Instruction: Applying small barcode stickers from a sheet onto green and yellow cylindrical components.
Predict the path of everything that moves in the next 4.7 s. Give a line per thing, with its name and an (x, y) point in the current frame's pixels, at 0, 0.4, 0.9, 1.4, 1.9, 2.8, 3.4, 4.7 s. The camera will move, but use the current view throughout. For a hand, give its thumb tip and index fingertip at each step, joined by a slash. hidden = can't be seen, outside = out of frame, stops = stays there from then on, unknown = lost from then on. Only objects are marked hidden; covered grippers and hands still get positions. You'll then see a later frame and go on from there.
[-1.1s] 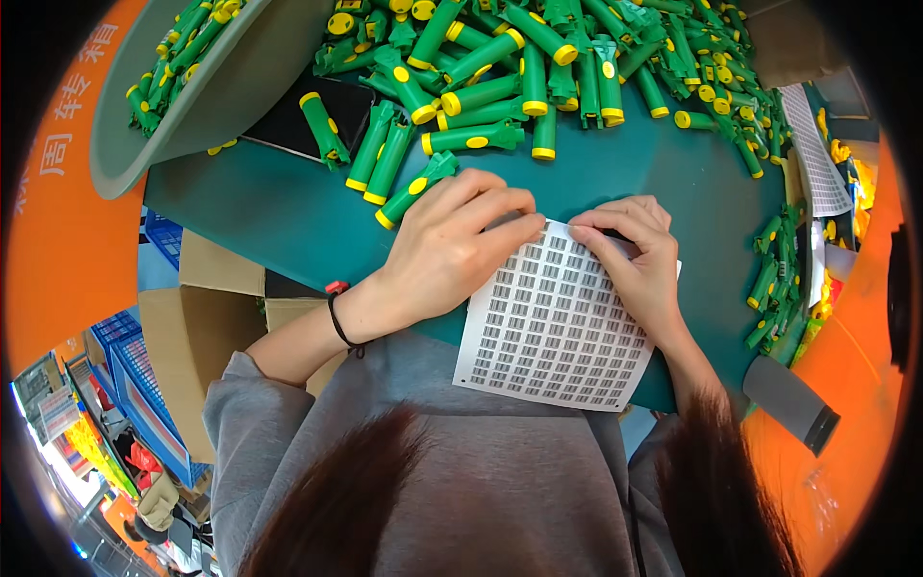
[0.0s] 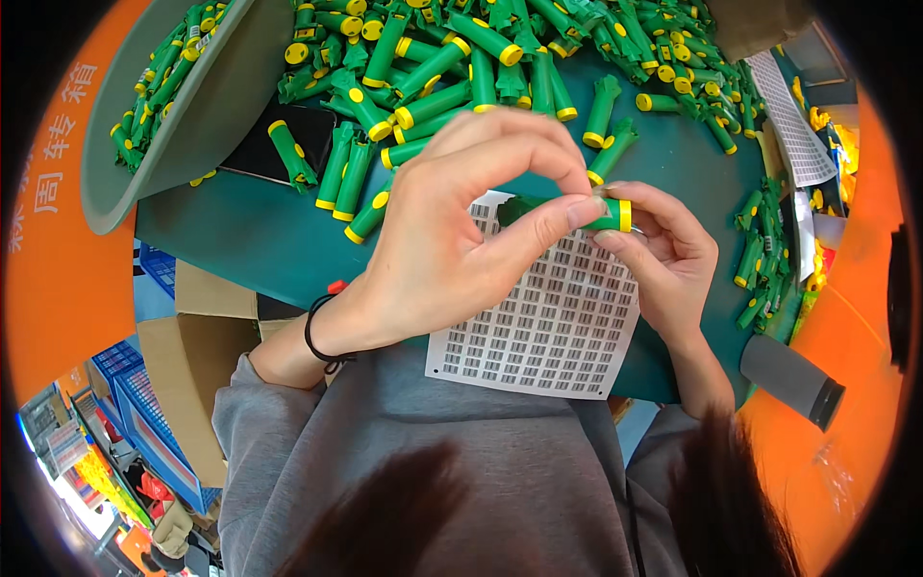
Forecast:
white barcode sticker sheet: (537, 300) (537, 300) (537, 300) (537, 300) (537, 300) (526, 316) (532, 322) (521, 314)
left hand: (573, 208)/(570, 183) (579, 219)/(576, 203) (569, 219)/(568, 201) (590, 223)/(586, 229) (385, 186)/(370, 145) (461, 249)/(463, 224) (484, 255)/(481, 230) (483, 245)/(482, 212)
right hand: (601, 242)/(606, 186) (595, 243)/(601, 184) (591, 247)/(595, 189) (588, 250)/(592, 190) (667, 272)/(676, 245) (649, 277)/(653, 251) (574, 286)/(591, 240) (543, 252)/(535, 213)

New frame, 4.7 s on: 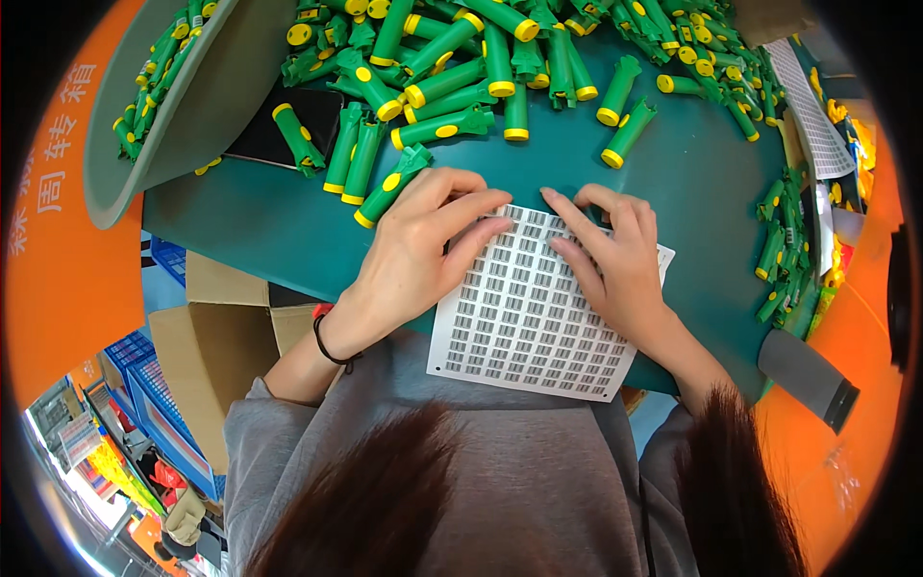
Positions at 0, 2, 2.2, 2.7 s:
left hand: (500, 230)/(499, 195) (485, 215)/(486, 198) (484, 216)/(485, 194) (487, 208)/(489, 178)
right hand: (563, 238)/(555, 197) (581, 246)/(586, 215) (586, 242)/(592, 211) (590, 221)/(592, 195)

